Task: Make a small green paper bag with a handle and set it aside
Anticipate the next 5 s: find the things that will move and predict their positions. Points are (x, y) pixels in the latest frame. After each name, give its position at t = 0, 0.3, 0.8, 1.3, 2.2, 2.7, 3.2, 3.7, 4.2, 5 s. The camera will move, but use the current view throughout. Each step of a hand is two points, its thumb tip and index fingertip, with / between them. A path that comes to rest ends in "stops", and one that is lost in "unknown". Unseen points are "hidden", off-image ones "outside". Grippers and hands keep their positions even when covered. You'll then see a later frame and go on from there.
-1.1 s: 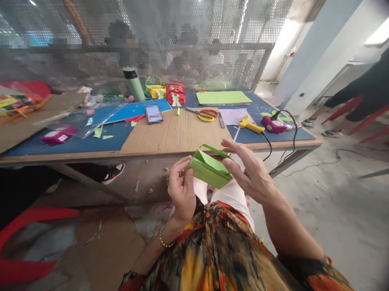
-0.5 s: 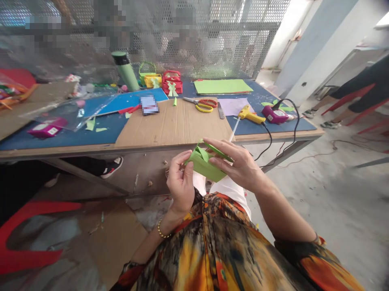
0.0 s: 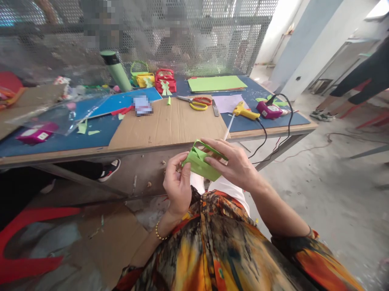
small green paper bag with handle: (204, 161) (203, 161) (201, 161) (204, 165) (201, 164) (200, 164) (200, 165) (194, 152) (194, 154) (191, 103)
left hand: (188, 162)/(188, 156) (187, 161)/(187, 156) (187, 166)/(188, 159) (188, 169)/(187, 161) (186, 165)/(186, 159) (186, 166)/(187, 158) (186, 165)/(187, 157) (180, 154)/(179, 145) (181, 157)/(180, 147) (183, 95)/(177, 94)
right hand: (207, 157)/(197, 140) (206, 157)/(203, 140) (205, 162)/(208, 159) (206, 162)/(212, 166) (211, 164)/(204, 161) (212, 160)/(205, 161) (209, 160)/(204, 160) (201, 148)/(203, 150) (201, 149)/(202, 155) (191, 116)/(190, 100)

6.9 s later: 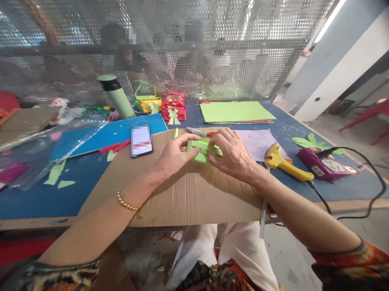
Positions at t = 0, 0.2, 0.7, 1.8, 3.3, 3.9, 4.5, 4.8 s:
small green paper bag with handle: (201, 150) (201, 151) (204, 152) (209, 141) stops
left hand: (197, 150)/(200, 142) (199, 152)/(201, 143) (200, 149)/(202, 143) (196, 144)/(198, 136) (198, 143)/(202, 142) (199, 141)/(203, 143) (205, 149)/(211, 144) (203, 146)/(209, 143)
right hand: (212, 149)/(210, 150) (212, 152)/(211, 153) (207, 152)/(210, 148) (230, 125)/(229, 112) (213, 144)/(212, 143) (213, 141)/(212, 141) (207, 143)/(209, 138) (207, 143)/(210, 136)

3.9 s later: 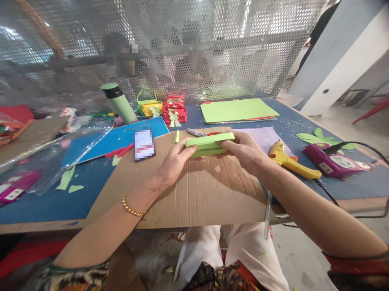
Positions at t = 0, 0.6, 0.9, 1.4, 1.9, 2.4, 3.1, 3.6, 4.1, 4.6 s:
left hand: (199, 143)/(203, 144) (205, 151)/(211, 145) (202, 147)/(210, 144) (202, 143)/(210, 143) (206, 147)/(210, 139) (207, 147)/(205, 138) (199, 140)/(203, 135) (203, 143)/(205, 138) (201, 141)/(205, 137) (199, 138)/(202, 132)
right hand: (212, 142)/(212, 141) (206, 145)/(210, 139) (206, 144)/(210, 137) (210, 142)/(211, 137) (208, 140)/(212, 141) (215, 132)/(213, 137) (214, 134)/(214, 138) (218, 129)/(212, 139) (220, 126)/(214, 138) (224, 119)/(206, 133)

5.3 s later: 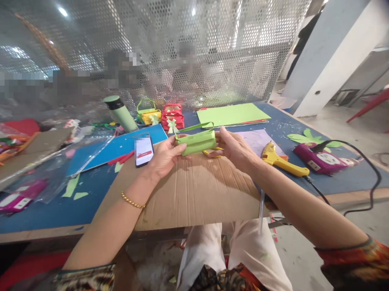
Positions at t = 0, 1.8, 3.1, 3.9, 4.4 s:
small green paper bag with handle: (196, 141) (177, 127) stops
left hand: (188, 145)/(186, 137) (170, 115)/(166, 116) (185, 147)/(188, 148) (193, 152)/(189, 158) (153, 148)/(156, 153)
right hand: (216, 121)/(205, 138) (223, 118)/(218, 132) (219, 136)/(224, 142) (225, 137)/(235, 151) unknown

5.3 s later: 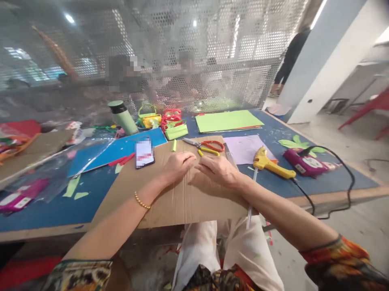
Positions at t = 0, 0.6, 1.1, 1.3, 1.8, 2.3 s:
left hand: (192, 157)/(193, 163) (194, 162)/(195, 168) (196, 165)/(193, 172) stops
right hand: (194, 165)/(200, 171) (193, 169)/(196, 174) (198, 169)/(197, 177) (198, 193)/(204, 201) (256, 126)/(249, 133) (211, 131)/(210, 127)

